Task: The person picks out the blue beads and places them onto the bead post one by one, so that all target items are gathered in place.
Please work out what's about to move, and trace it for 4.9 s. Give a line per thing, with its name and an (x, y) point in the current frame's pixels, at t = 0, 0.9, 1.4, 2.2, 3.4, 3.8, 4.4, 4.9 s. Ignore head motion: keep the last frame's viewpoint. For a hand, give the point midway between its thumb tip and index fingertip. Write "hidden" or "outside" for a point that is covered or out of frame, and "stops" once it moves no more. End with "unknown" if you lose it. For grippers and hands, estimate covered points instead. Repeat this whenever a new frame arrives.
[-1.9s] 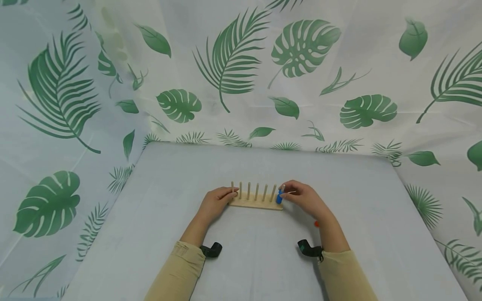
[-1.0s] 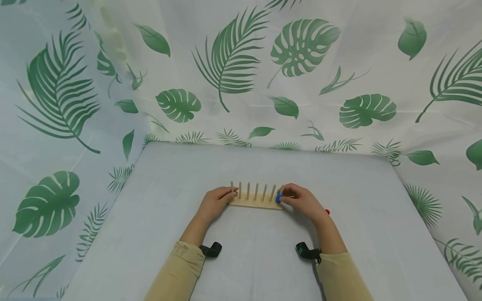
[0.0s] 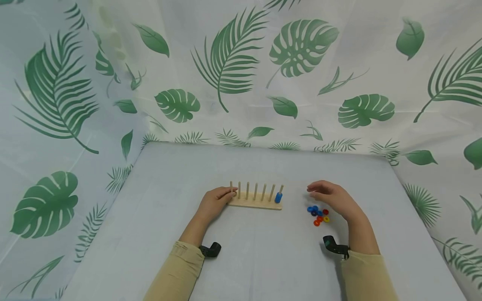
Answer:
blue ring bead: (315, 208) (315, 207) (313, 203) (313, 202) (299, 183) (287, 183) (282, 187) (279, 192)
right hand: (316, 190) (323, 204) (321, 201) (320, 203) (305, 184) (294, 183) (288, 188) (287, 194)

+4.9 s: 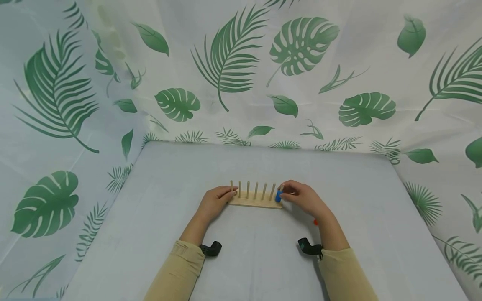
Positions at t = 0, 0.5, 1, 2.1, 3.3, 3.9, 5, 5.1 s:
blue ring bead: (310, 209) (310, 209) (310, 209) (310, 207) (310, 199) (312, 199) (301, 186) (298, 185)
right hand: (287, 193) (288, 192) (302, 190) (317, 203) (316, 199) (318, 199) (306, 186) (304, 185)

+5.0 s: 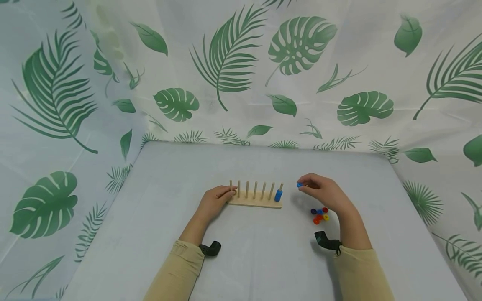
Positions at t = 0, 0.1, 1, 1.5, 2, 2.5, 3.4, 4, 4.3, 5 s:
blue ring bead: (300, 185) (297, 184) (283, 182) (281, 186) stops
right hand: (305, 185) (303, 184) (289, 184) (288, 187) (287, 190) (287, 190) (325, 198) (327, 207) (325, 204) (323, 203)

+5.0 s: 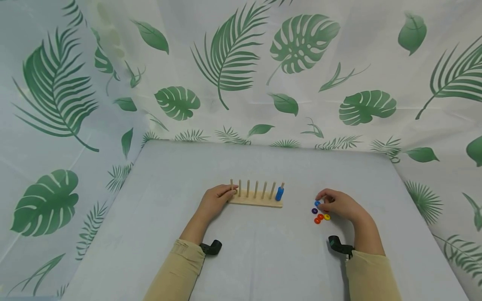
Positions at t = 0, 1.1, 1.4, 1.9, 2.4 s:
blue ring bead: (317, 203) (311, 191) (300, 185) (287, 181) (283, 183)
right hand: (325, 203) (319, 193) (307, 187) (294, 182) (289, 185)

